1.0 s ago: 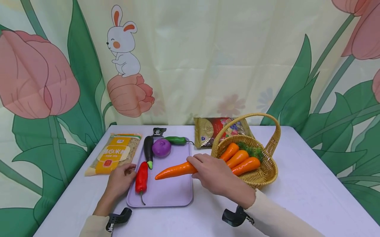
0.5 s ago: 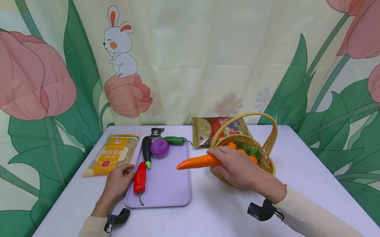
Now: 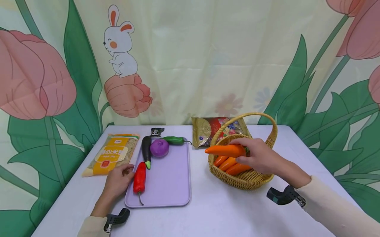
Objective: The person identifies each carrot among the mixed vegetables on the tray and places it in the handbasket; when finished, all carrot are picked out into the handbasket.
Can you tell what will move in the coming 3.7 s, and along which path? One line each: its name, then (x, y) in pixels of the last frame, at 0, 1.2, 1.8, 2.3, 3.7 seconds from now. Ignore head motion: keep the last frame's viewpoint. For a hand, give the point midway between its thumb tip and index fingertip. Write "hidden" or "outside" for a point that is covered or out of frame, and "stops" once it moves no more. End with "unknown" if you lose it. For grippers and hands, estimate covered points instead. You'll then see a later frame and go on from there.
orange carrot: (229, 151) (245, 163) (248, 171) (246, 175) (240, 172)
right hand: (236, 153) (255, 165) (258, 173) (257, 179) (244, 174)

